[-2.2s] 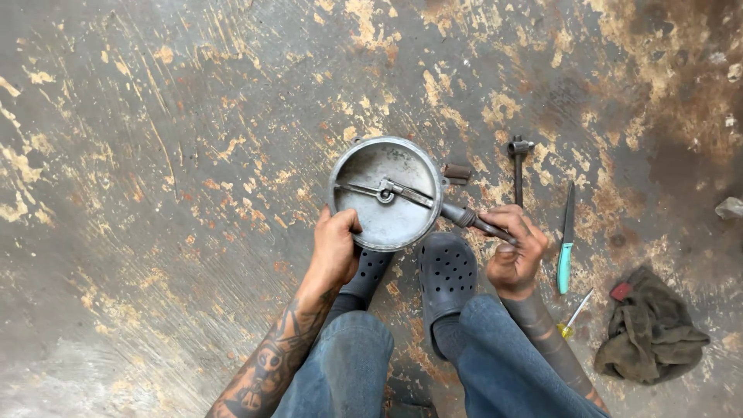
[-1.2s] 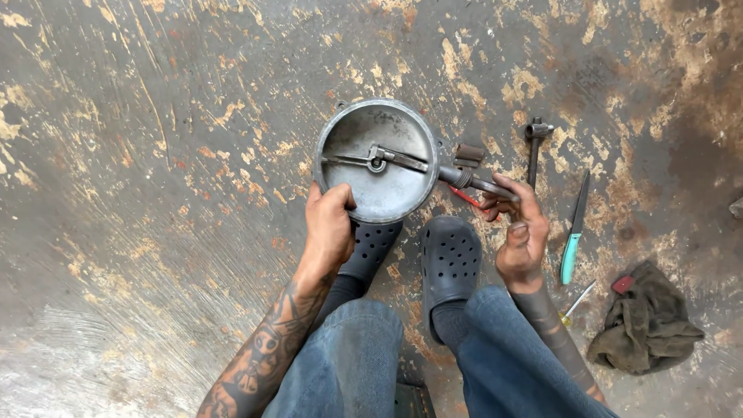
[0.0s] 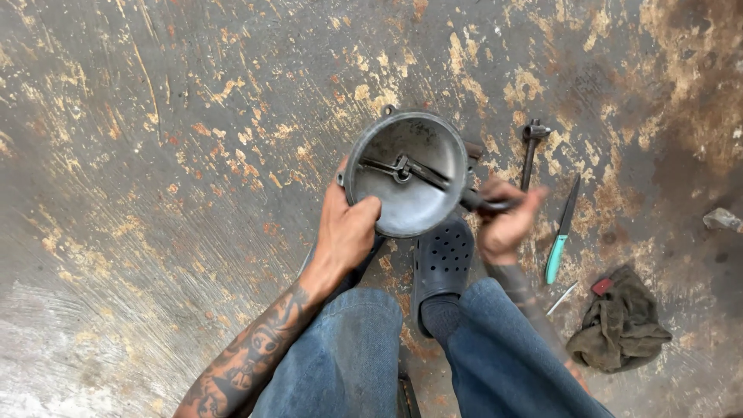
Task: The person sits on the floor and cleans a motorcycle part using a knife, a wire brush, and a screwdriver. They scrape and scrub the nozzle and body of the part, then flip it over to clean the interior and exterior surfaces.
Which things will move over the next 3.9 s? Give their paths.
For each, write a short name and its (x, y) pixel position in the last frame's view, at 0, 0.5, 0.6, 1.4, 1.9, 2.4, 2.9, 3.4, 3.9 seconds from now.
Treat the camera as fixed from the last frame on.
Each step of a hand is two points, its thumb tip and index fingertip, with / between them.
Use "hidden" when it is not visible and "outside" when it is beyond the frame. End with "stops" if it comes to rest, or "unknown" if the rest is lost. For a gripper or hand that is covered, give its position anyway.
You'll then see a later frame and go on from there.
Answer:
round silver metal cover with lever arm: (406, 173) (403, 170) (384, 158) (407, 182) (411, 181) (392, 171) (294, 134) (370, 125) (398, 148)
left hand: (382, 208)/(375, 180) (375, 206)/(376, 156) (364, 199)/(351, 169) (376, 217)/(392, 157) (377, 215)/(387, 153) (373, 205)/(356, 172) (289, 180)/(276, 158) (343, 141)/(362, 120) (436, 179)/(445, 171)
right hand: (540, 213)/(489, 214) (543, 194)/(479, 194) (530, 208)/(478, 188) (548, 188)/(489, 207) (553, 193)/(489, 201) (536, 205)/(480, 197) (510, 186)/(499, 172) (510, 197)/(500, 189) (456, 163)/(440, 152)

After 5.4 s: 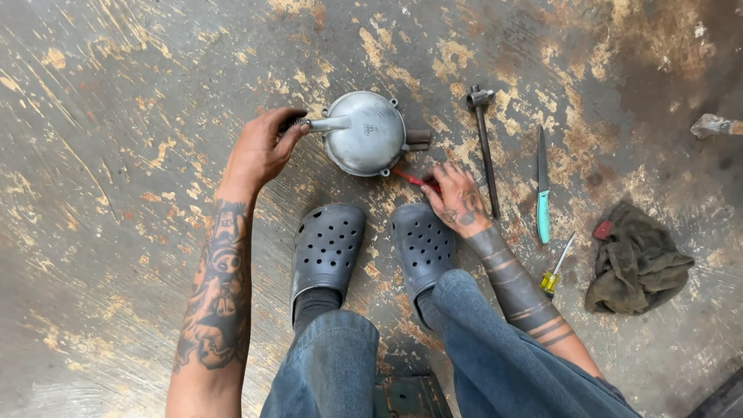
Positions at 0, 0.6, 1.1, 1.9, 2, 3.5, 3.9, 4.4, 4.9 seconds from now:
round silver metal cover with lever arm: (365, 134) (365, 130) (380, 124) (379, 124) (380, 123) (378, 128) (370, 135) (375, 128) (386, 121)
red-handled wire brush: (414, 180) (432, 163) (402, 142) (400, 153) (400, 143) (450, 122) (438, 136) (458, 140) (471, 114)
knife with turquoise handle: (543, 188) (543, 188) (543, 188) (543, 188) (543, 188) (543, 188) (543, 188) (543, 188) (545, 162)
left hand: (303, 128)/(305, 114) (317, 141)/(318, 121) (377, 155)/(363, 83) (378, 153)/(364, 84) (378, 155)/(364, 86) (380, 148)/(357, 90) (374, 133)/(347, 101) (368, 114)/(354, 92) (389, 147)/(354, 93)
right hand: (423, 187)/(430, 172) (446, 187)/(444, 171) (422, 174)/(414, 148) (424, 177)/(413, 154) (425, 175)/(413, 153) (459, 147)/(462, 115) (442, 168)/(445, 135) (445, 189)/(459, 154) (524, 184)/(553, 164)

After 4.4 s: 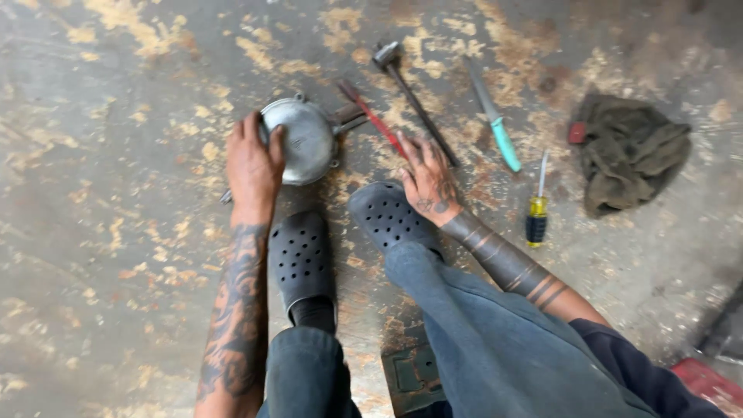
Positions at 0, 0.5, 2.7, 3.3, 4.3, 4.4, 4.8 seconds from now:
round silver metal cover with lever arm: (298, 140) (306, 129) (311, 120) (312, 122) (309, 118) (308, 118) (303, 121)
red-handled wire brush: (377, 122) (371, 87) stops
knife with turquoise handle: (495, 118) (498, 98) (362, 134) (356, 143) (343, 129) (341, 130) (336, 131)
left hand: (284, 131)/(262, 115) (319, 153)/(263, 116) (277, 150)/(261, 113) (292, 145)/(271, 108) (327, 142)/(272, 91) (330, 135)/(271, 90) (328, 126)/(268, 88)
right hand: (401, 169)/(396, 130) (493, 127)/(517, 93) (402, 137)/(374, 110) (386, 141)/(359, 120) (369, 123)/(367, 118) (368, 123)/(366, 119) (367, 121)/(360, 117)

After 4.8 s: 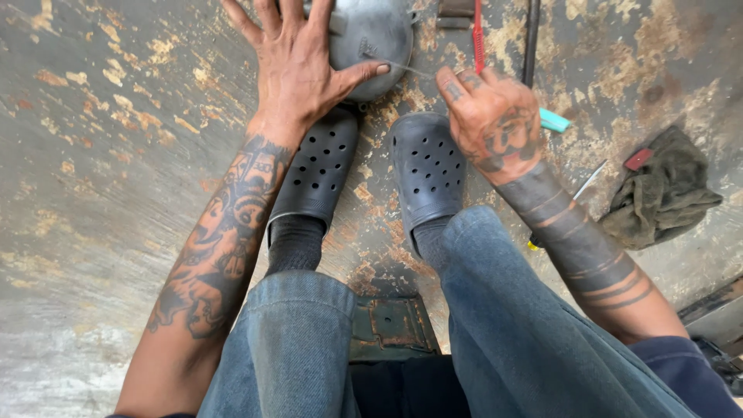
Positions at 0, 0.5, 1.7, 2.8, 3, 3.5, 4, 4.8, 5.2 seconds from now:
left hand: (398, 68)/outside (397, 66)/outside (392, 67)/outside (388, 68)/outside (388, 66)/outside (387, 65)/outside (378, 68)/outside (383, 84)/outside (392, 75)/outside

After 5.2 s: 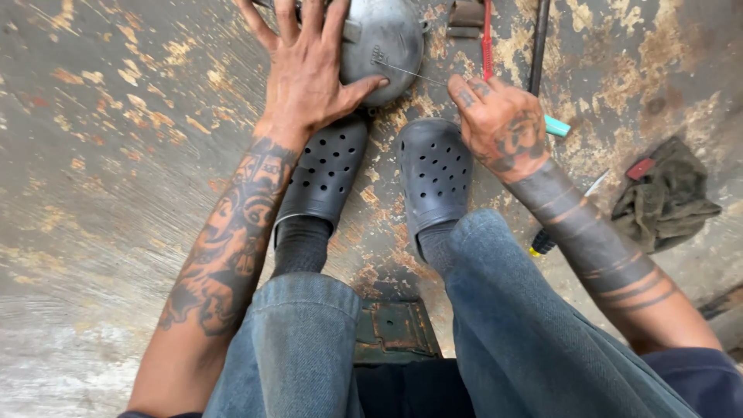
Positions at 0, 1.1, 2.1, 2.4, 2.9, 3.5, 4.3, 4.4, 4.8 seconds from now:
round silver metal cover with lever arm: (378, 50) (377, 50) (375, 53) (377, 54) (374, 54) (370, 58) stops
knife with turquoise handle: (446, 85) (443, 89) (438, 87) (436, 90) (437, 87) (433, 93) stops
left hand: (400, 75)/outside (389, 82)/outside (390, 78)/outside (391, 80)/outside (384, 80)/outside (383, 85)/outside (389, 87)/outside stops
right hand: (464, 87)/(456, 77) (461, 93)/(452, 85) (454, 87)/(451, 84) (454, 90)/(447, 85) (457, 92)/(448, 84) (457, 98)/(443, 83) (462, 94)/(451, 85) (456, 98)/(445, 85) (454, 98)/(446, 87)

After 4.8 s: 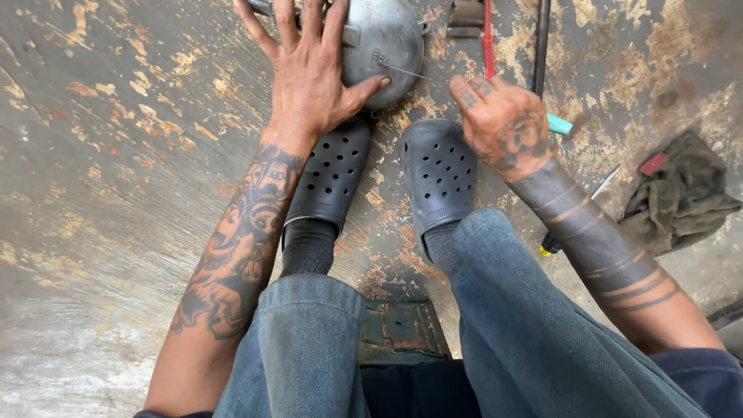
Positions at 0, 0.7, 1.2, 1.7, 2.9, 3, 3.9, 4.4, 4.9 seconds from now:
round silver metal cover with lever arm: (380, 52) (379, 55) (374, 54) (376, 55) (358, 77) (362, 74) (381, 52) (395, 40) (400, 34)
knife with turquoise handle: (447, 85) (443, 84) (440, 83) (442, 85) (509, 106) (511, 105) (476, 140) (460, 139) (441, 115)
left hand: (392, 80)/outside (389, 82)/outside (387, 84)/outside (389, 86)/outside (338, 72)/(313, 19) (337, 69)/(311, 17) (360, 43)/(338, 21) (362, 20)/outside (429, 93)/(352, 5)
right hand: (464, 89)/(456, 78) (463, 85)/(454, 76) (458, 87)/(451, 70) (465, 82)/(456, 75) (514, 118)/(509, 105) (515, 117)/(512, 102) (479, 159)/(474, 108) (463, 159)/(456, 112) (455, 154)/(445, 108)

